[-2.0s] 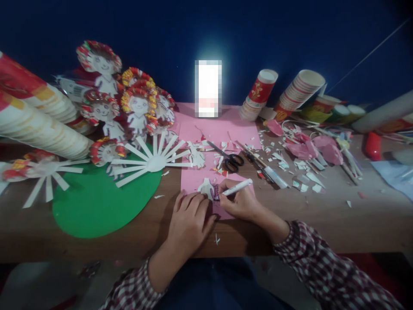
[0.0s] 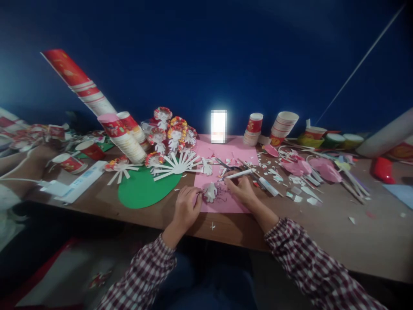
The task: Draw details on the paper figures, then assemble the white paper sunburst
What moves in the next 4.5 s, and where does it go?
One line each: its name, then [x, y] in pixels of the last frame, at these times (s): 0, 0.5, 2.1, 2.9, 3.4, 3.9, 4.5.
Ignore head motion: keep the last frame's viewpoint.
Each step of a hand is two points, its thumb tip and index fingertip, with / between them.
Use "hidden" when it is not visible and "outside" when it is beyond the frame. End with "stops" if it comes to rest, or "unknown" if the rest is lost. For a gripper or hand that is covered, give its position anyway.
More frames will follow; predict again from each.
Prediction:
white marker pen: [239, 174] [239, 174] [236, 174] [234, 177] [231, 180] stops
left hand: [199, 195]/[203, 193] [199, 195]/[203, 194] [210, 183]/[212, 184] [208, 185]/[210, 186] [209, 192]/[210, 192] stops
right hand: [224, 180]/[224, 179] [224, 180]/[223, 179] [222, 180]/[225, 183] [221, 184]/[221, 185] [220, 189]/[219, 189] stops

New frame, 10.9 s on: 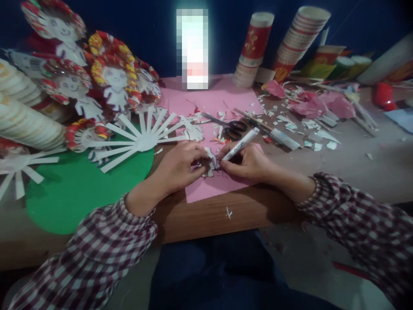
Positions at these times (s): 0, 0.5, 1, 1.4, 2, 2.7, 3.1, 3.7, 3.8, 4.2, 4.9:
white marker pen: [238, 146] [241, 140] [240, 142] [246, 136] [247, 148] [241, 148] stops
right hand: [223, 164]/[220, 164] [224, 160]/[223, 159] [224, 158]/[222, 157] [225, 151]/[224, 147] [225, 161]/[222, 157] [221, 160]/[221, 161] stops

